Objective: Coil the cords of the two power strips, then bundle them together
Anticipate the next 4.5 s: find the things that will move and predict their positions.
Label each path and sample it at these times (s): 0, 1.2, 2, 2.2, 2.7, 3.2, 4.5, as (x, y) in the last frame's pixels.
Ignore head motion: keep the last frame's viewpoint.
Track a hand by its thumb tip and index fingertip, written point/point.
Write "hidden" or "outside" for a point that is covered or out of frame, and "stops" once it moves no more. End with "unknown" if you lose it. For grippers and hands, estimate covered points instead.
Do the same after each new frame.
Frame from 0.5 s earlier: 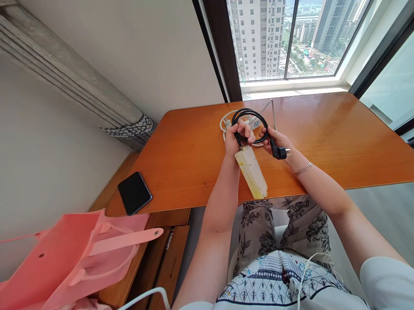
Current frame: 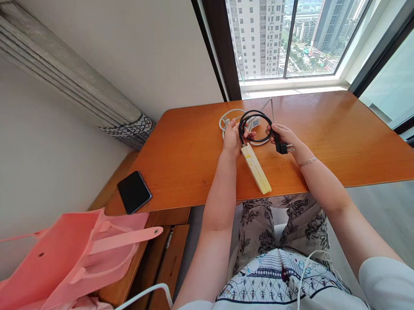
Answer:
yellow power strip with black cord: (256, 169) (257, 173) (258, 172) (259, 171) (262, 173) (262, 176) (257, 172)
left hand: (238, 115)/(246, 123) (242, 119)/(245, 128) (240, 116)/(244, 128) (237, 117)/(242, 128) (238, 113)/(243, 129) (248, 114)/(250, 132) (236, 117)/(241, 130)
right hand: (267, 123)/(268, 130) (264, 127)/(263, 133) (265, 130)/(262, 131) (265, 133)/(265, 132) (263, 127)/(263, 132) (267, 124)/(267, 126) (264, 145)/(263, 135)

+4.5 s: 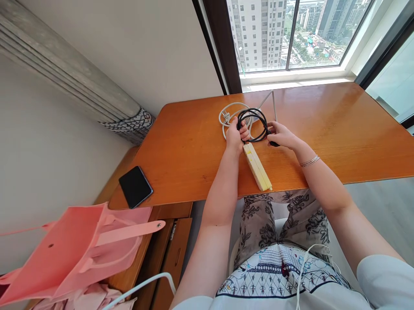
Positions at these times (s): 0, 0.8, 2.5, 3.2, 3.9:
yellow power strip with black cord: (257, 167) (261, 173) (258, 140) (272, 117) (272, 122)
left hand: (236, 111)/(241, 124) (249, 119)/(259, 125) (218, 121)/(220, 123) (230, 114)/(236, 121) (241, 120)/(241, 125)
right hand: (265, 140)/(263, 129) (264, 122)/(265, 125) unknown

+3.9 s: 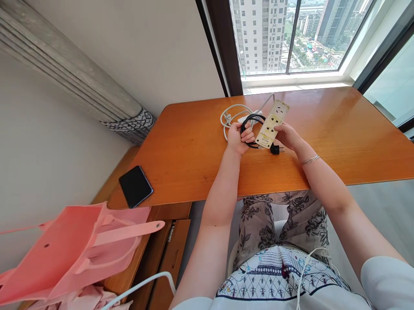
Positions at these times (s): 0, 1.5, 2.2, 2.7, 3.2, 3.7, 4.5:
yellow power strip with black cord: (272, 124) (270, 132) (270, 130) (268, 133) (255, 120) (268, 114) (318, 103)
left hand: (242, 122)/(242, 127) (256, 129)/(259, 128) (255, 130)/(257, 128) (271, 132)/(266, 136) (254, 117)/(253, 124) (262, 124)/(260, 123) (267, 137)/(267, 132)
right hand: (273, 128)/(268, 121) (268, 132)/(262, 123) (266, 130)/(265, 134) (265, 134)/(267, 139) (276, 115)/(269, 119) (281, 110)/(279, 115) (326, 100)/(329, 103)

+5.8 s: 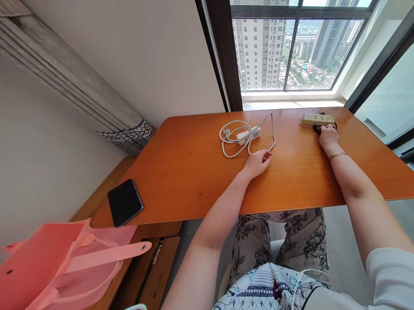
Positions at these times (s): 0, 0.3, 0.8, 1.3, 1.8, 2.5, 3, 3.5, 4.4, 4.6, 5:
white power strip with white cord: (248, 135) (248, 135) (249, 135) (249, 135) (255, 140) (261, 141) (269, 144) (266, 145) (269, 147) stops
left hand: (270, 159)/(272, 157) (267, 157)/(270, 154) (249, 145)/(250, 141) (247, 147)/(247, 141) (235, 145)/(225, 138) (238, 141)/(236, 133) (259, 148)/(256, 139) (240, 143)/(235, 135) (237, 138)/(230, 138) stops
right hand: (323, 131)/(320, 130) (299, 139)/(299, 133) (262, 162)/(260, 152) (265, 155)/(269, 154) (284, 136)/(285, 146) (267, 156)/(267, 154) (274, 146)/(273, 144) (308, 131)/(303, 129) (275, 154)/(279, 143) (274, 154)/(277, 151) (280, 144)/(284, 144)

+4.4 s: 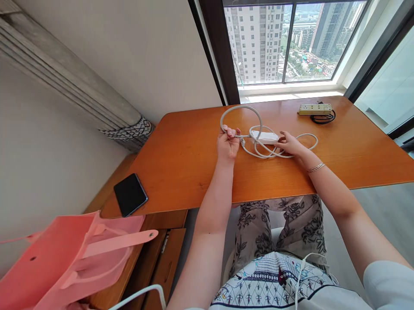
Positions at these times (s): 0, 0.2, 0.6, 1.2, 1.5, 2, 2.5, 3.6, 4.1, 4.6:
white power strip with white cord: (265, 138) (265, 138) (265, 137) (262, 139) (262, 139) (268, 137) (268, 142) (190, 131) (170, 118) (138, 96)
left hand: (233, 131)/(226, 130) (234, 131)/(226, 131) (231, 131)/(223, 130) (229, 132)/(222, 130) (234, 131)/(229, 131) (244, 132)/(252, 131) (263, 147)/(259, 141) (189, 135)/(202, 132) unknown
right hand: (272, 146)/(276, 134) (270, 145)/(274, 142) (277, 135)/(280, 135) (282, 130)/(283, 131) (295, 118)/(292, 120) (306, 114)/(299, 115) (288, 125)/(284, 124) (341, 112)/(343, 109) unknown

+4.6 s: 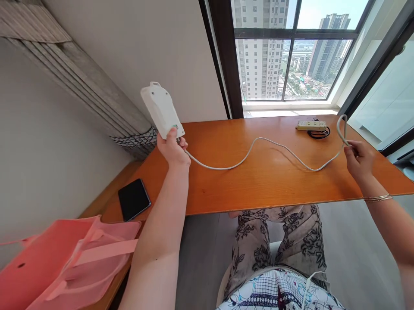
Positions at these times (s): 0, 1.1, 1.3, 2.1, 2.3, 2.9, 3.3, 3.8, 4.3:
white power strip with white cord: (162, 111) (228, 122) (224, 140) (232, 143) (257, 152) (251, 147) (243, 148) (257, 161) (233, 156)
left hand: (172, 129)/(168, 131) (227, 136)/(227, 129) (223, 143)/(227, 136) (228, 148)/(242, 148) (251, 158)/(259, 164) (261, 150)/(265, 155) (238, 146)/(236, 155) (247, 161)/(246, 170) (231, 155)/(228, 168)
right hand: (344, 147)/(342, 145) (253, 205)/(250, 191) (254, 191)/(255, 194) (277, 168)/(287, 171) (271, 154)/(279, 159) (258, 165)/(257, 152) (263, 162)/(262, 159) (262, 167)/(257, 177) (282, 189)/(291, 191)

